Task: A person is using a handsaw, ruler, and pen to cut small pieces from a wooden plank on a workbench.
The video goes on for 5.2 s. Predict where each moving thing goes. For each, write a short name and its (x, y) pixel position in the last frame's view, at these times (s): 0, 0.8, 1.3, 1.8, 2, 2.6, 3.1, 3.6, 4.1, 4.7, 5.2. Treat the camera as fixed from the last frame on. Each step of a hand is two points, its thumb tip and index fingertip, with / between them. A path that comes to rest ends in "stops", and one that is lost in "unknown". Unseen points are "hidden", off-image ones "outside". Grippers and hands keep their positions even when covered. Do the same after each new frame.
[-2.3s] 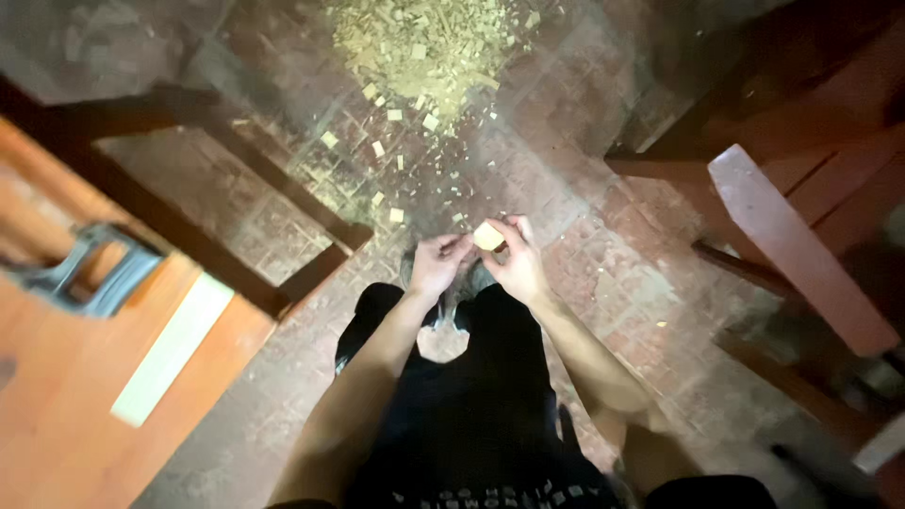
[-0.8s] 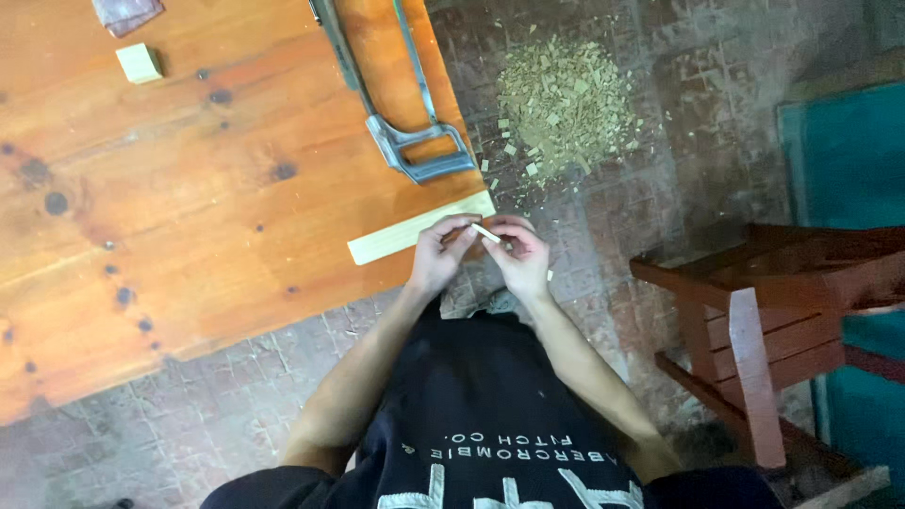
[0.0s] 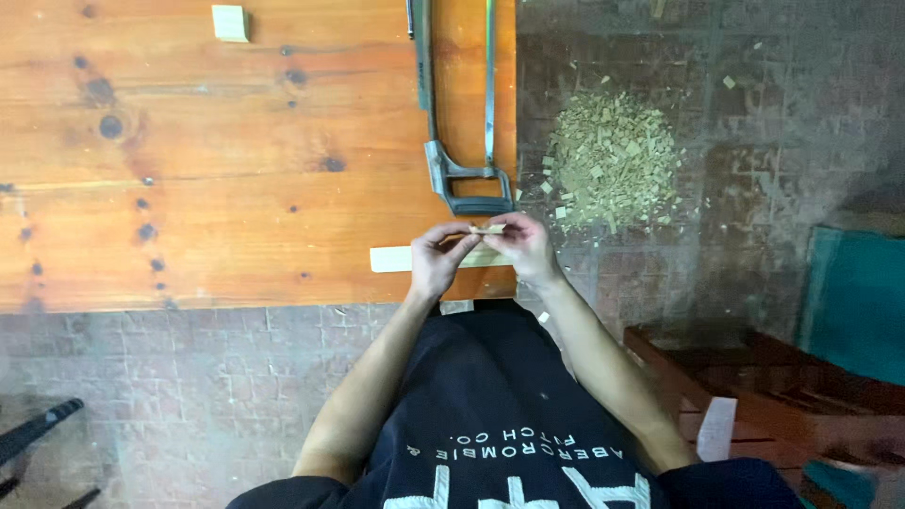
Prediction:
small square wood piece: (488, 229) (470, 229) (493, 241) (539, 246) (535, 255) (532, 270) (528, 257) (534, 248) (526, 246) (526, 246) (539, 251)
left hand: (479, 236)/(470, 224) (462, 234)/(456, 229) (481, 244)/(475, 236) (475, 265)/(477, 263) (482, 268)/(476, 269) (474, 282)/(481, 267) (479, 258)/(486, 254) (495, 271)/(498, 243) stops
right hand: (478, 237)/(486, 219) (524, 232)/(528, 222) (505, 253)/(509, 241) (547, 255)/(551, 250) (543, 261)/(549, 253) (540, 267)/(540, 261) (531, 263)/(536, 252) (538, 253)/(545, 247) (532, 252)/(540, 244) (530, 253)/(540, 244) (536, 256)/(549, 245)

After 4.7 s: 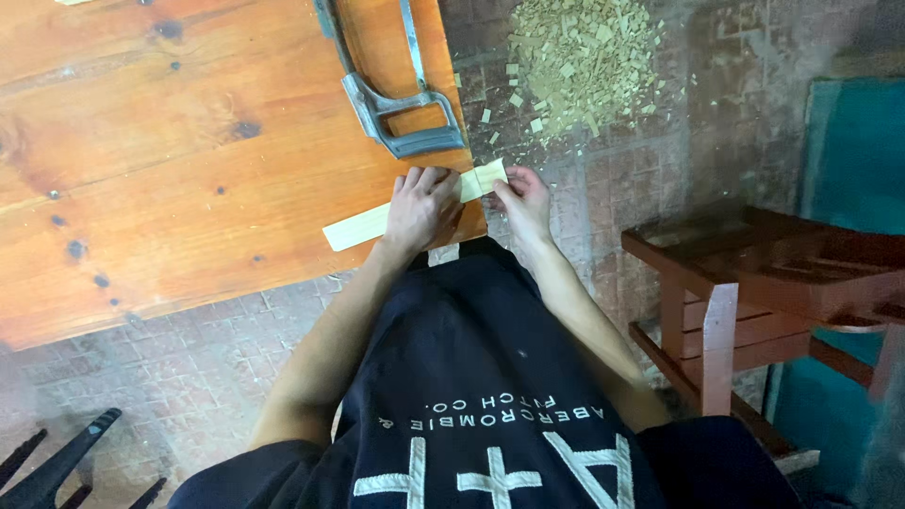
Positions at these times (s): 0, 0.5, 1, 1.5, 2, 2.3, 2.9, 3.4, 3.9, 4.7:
small square wood piece: (491, 175) (504, 178) (499, 184) (491, 182) (490, 184) (487, 185) (487, 185) (492, 183) (488, 181) (434, 179)
left hand: (457, 209)/(457, 180) (458, 207)/(456, 180) (457, 206)/(457, 183) (458, 212)/(457, 186) (458, 215)/(455, 190) (459, 215)/(452, 193) (455, 216)/(453, 194) (452, 215)/(453, 194) (475, 199)/(470, 193) (413, 210)/(420, 211)
right hand: (496, 182)/(505, 170) (501, 185)/(514, 168) (500, 183)/(500, 166) (488, 183)/(491, 162) (488, 183)/(491, 164) (485, 184)/(491, 165) (482, 185)/(493, 171) (491, 181)/(500, 170) (492, 179)/(497, 160) (437, 174)/(433, 161)

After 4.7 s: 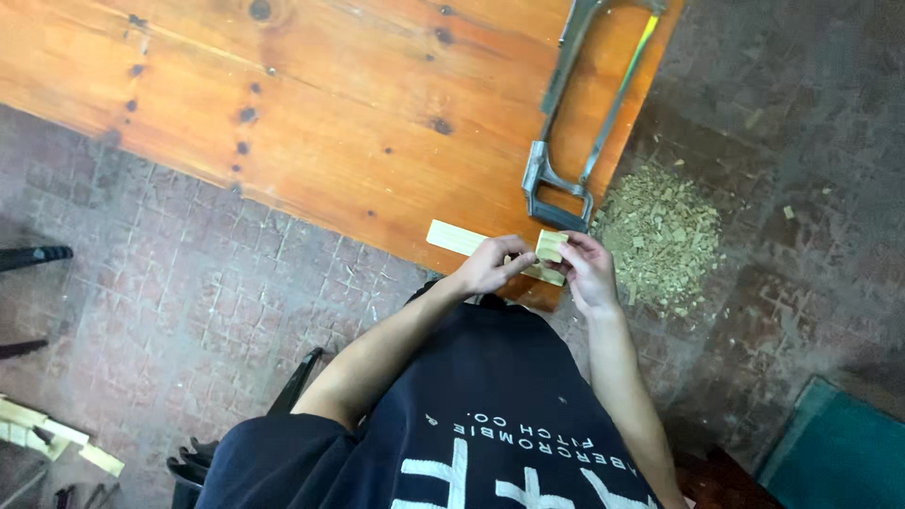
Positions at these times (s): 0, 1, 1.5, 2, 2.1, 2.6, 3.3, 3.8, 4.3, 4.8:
small square wood piece: (552, 246) (558, 248) (643, 204) outside outside outside outside outside outside hidden
translucent teal ruler: (563, 54) (563, 54) (563, 54) (563, 54) (563, 54) (563, 54) (563, 54) (568, 19) (485, 89) (435, 143)
dark striped pen: hidden (561, 21) (561, 21) (561, 21) (561, 21) (561, 21) (561, 21) (561, 21) (561, 21) (496, 24)
left hand: (533, 256)/(534, 260) (544, 250)/(541, 252) (570, 210)/(573, 209) (616, 141)/(618, 144) (613, 137)/(616, 140) (597, 135)/(597, 140) (477, 148)/(476, 127) (477, 150)/(476, 135) (474, 166)/(465, 139) (404, 196)/(389, 176)
right hand: (558, 244)/(559, 233) (549, 263)/(579, 241) (623, 218)/(658, 198) (683, 6)/outside outside outside (531, 83)/(536, 68) (525, 62)/(541, 53) (479, 87)/(481, 91) (499, 41)/(502, 46)

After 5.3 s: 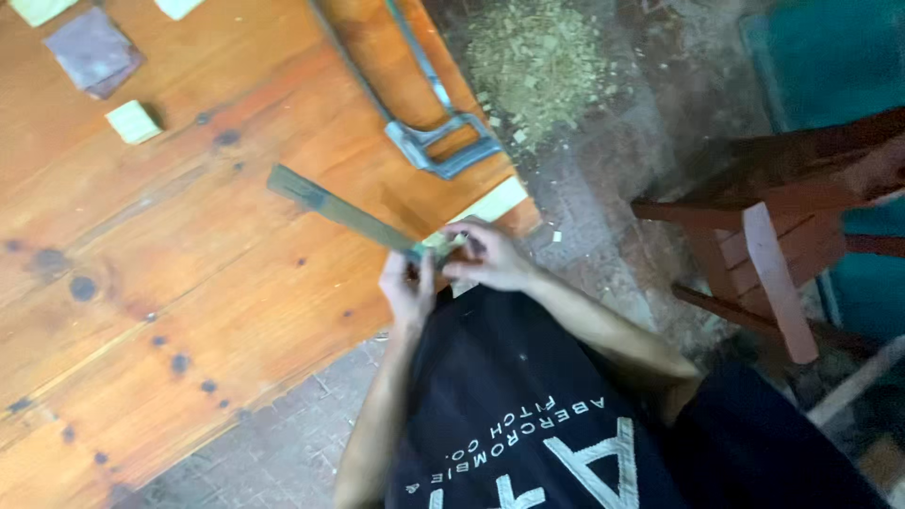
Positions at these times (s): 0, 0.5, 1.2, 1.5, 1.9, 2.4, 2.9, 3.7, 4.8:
short pale wooden plank: (468, 222) (468, 222) (456, 221) (445, 224) (446, 221) (447, 231) stops
translucent teal ruler: (353, 218) (498, 240) (502, 200) (510, 196) (516, 191) (522, 201) stops
dark striped pen: (460, 243) (497, 213) (536, 182) (539, 181) (547, 177) (550, 187) (553, 188) (606, 142) (476, 212)
left hand: (428, 252)/(421, 272) (501, 254)/(494, 261) (470, 251)/(461, 243) (456, 265)/(443, 248) (444, 237)/(433, 217) (486, 256)/(482, 231) (501, 250)/(485, 226) (505, 247)/(484, 222) (509, 246)/(484, 227)
right hand: (446, 267)/(446, 234) (529, 234)/(515, 223) (527, 205)/(511, 181) (537, 206)/(518, 179) (537, 196)/(524, 177) (541, 203)/(528, 187) (543, 203)/(529, 187) (564, 133)/(556, 129) (462, 221)/(464, 217)

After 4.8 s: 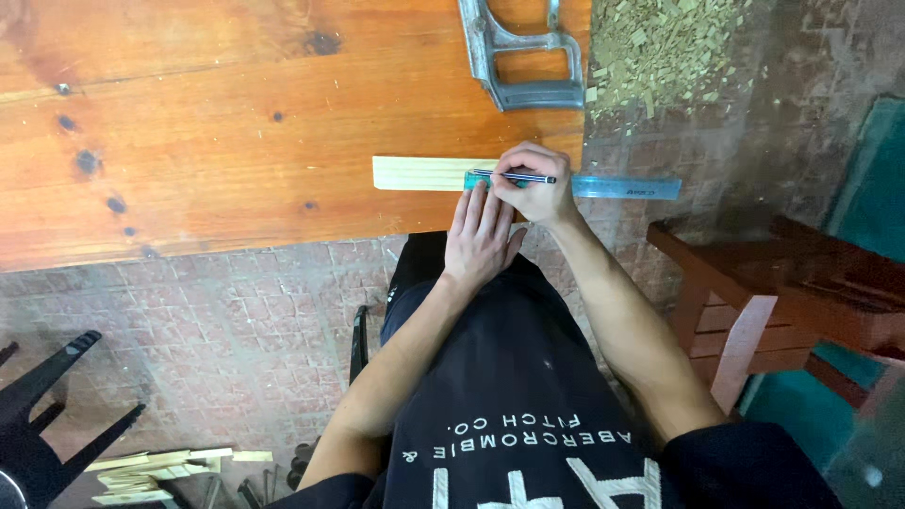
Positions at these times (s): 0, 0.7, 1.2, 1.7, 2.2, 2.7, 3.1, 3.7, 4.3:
translucent teal ruler: (571, 185) (572, 185) (571, 185) (539, 197) (464, 186) stops
dark striped pen: (515, 175) (515, 173) (547, 166) (605, 194) (534, 209) (520, 184) (517, 181) (514, 188) (519, 175)
left hand: (527, 228)/(513, 193) (527, 227)/(514, 191) (524, 225)/(512, 187) (512, 223)/(497, 183) (464, 190)/(463, 151) (466, 199)/(462, 154) stops
right hand: (493, 175)/(498, 173) (494, 173)/(498, 169) (512, 168)/(513, 167) (568, 216)/(580, 193) (528, 205)/(501, 218) (491, 183)/(496, 174) (491, 181)/(496, 177) (487, 193)/(490, 191) (492, 179)/(490, 175)

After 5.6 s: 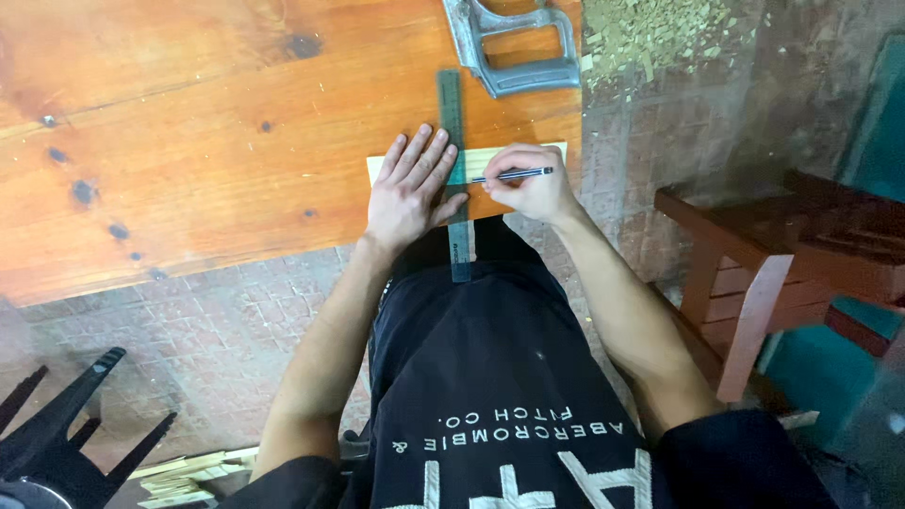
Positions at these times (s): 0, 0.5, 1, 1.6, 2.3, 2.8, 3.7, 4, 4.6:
translucent teal ruler: (455, 177) (455, 177) (438, 174) (404, 170) (406, 142) outside outside outside outside
dark striped pen: (512, 175) (512, 175) (553, 190) (570, 183) (537, 105) outside outside outside outside
left hand: (471, 191)/(458, 151) (469, 191)/(458, 149) (452, 184)/(445, 147) (422, 169)/(401, 136) (415, 138)/(397, 137) outside outside outside (422, 109)/(409, 104)
right hand: (485, 184)/(486, 181) (483, 182)/(484, 179) (518, 183)/(514, 177) (551, 173)/(548, 166) (520, 106)/(524, 81) outside outside outside (504, 104)/(500, 91)

